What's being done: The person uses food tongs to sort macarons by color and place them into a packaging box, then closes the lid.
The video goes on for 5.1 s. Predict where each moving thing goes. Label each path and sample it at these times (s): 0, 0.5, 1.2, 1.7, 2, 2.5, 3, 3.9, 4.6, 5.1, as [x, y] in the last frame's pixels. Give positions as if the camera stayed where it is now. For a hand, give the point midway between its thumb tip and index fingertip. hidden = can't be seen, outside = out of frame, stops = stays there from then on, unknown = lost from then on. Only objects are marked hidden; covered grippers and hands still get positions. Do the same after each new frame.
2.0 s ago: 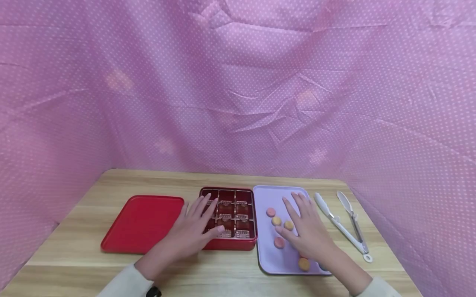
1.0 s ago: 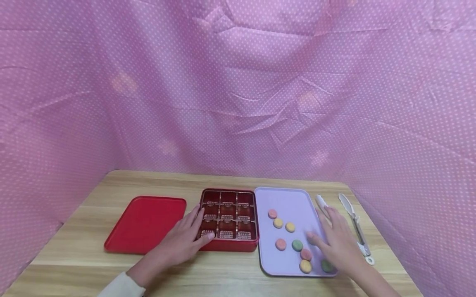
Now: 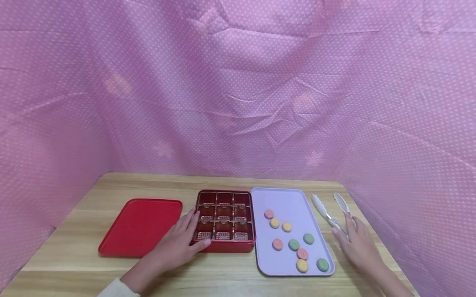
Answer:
white food tongs: [341, 222] [341, 223] [341, 222] [342, 221] [343, 222] [344, 221] [345, 223] [342, 223] [333, 229] [330, 235]
right hand: [337, 219] [339, 220] [340, 221] [342, 229] [342, 229] [341, 229] [344, 229] [342, 230] [334, 232] [330, 237]

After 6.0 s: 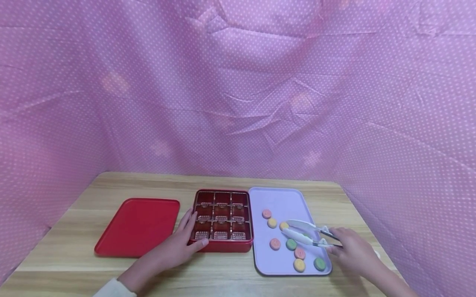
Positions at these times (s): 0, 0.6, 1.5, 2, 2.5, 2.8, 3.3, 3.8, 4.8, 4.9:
white food tongs: [324, 237] [324, 236] [320, 228] [302, 225] [285, 224] [273, 224] [254, 227] [247, 229] stops
yellow macaron: [284, 227] [284, 227] [280, 215] [264, 212] [246, 214] [232, 218] [214, 223] [204, 228] [204, 236] [204, 236]
right hand: [324, 240] [323, 240] [320, 231] [304, 226] [288, 225] [274, 226] [255, 227] [246, 229] stops

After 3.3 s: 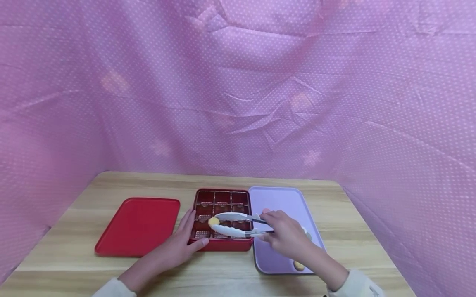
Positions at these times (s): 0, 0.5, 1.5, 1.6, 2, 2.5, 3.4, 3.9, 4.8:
white food tongs: [254, 226] [247, 228] [246, 225] [247, 224] [250, 224] [267, 225] [304, 228] [308, 230] [308, 231]
yellow macaron: [214, 222] [204, 227] [204, 236] stops
right hand: [256, 226] [246, 228] [245, 225] [246, 225] [249, 225] [266, 226] [306, 230] [310, 233] [309, 234]

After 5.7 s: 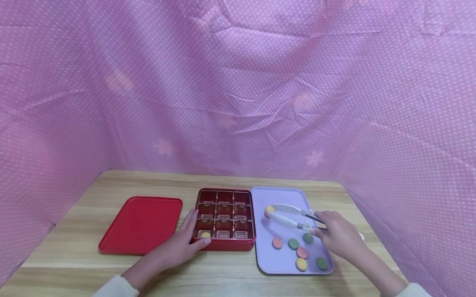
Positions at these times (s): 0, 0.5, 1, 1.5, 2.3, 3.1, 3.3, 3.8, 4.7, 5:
white food tongs: [308, 220] [296, 214] [279, 212] [258, 211] [243, 209] [244, 209] [246, 210] [260, 213] [296, 230] [308, 238]
yellow macaron: [270, 210] [257, 204] [240, 204] [220, 208] [206, 209] [207, 219] stops
right hand: [309, 222] [296, 216] [279, 213] [258, 214] [243, 211] [243, 211] [245, 212] [260, 216] [298, 232] [309, 241]

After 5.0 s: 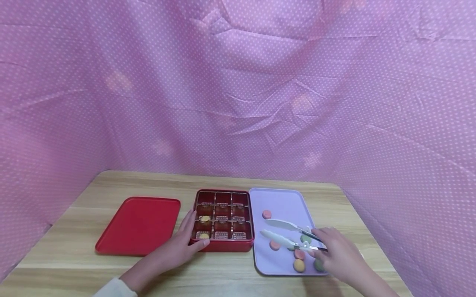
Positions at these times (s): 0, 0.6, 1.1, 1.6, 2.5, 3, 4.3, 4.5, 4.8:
white food tongs: [305, 238] [326, 257] [345, 269] [346, 268] [346, 267] [344, 265] [325, 245] [314, 240] [301, 231]
yellow macaron: [299, 266] [299, 266] [299, 266] [298, 261] [298, 259] [299, 257] [280, 235] [270, 229] [258, 220]
right hand: [306, 241] [325, 261] [345, 273] [345, 271] [345, 271] [345, 269] [325, 247] [314, 241] [301, 233]

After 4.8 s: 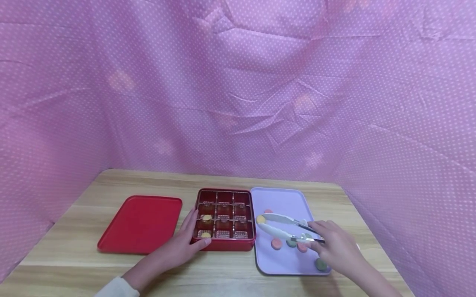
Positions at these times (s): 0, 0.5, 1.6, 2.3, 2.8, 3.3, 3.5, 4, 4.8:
white food tongs: [303, 231] [283, 220] [250, 200] [241, 197] [241, 196] [246, 197] [252, 198] [269, 206] [304, 231]
yellow macaron: [260, 219] [245, 210] [216, 196] [210, 194] [208, 202] stops
right hand: [302, 232] [283, 221] [249, 202] [242, 199] [241, 199] [245, 199] [251, 199] [268, 210] [303, 233]

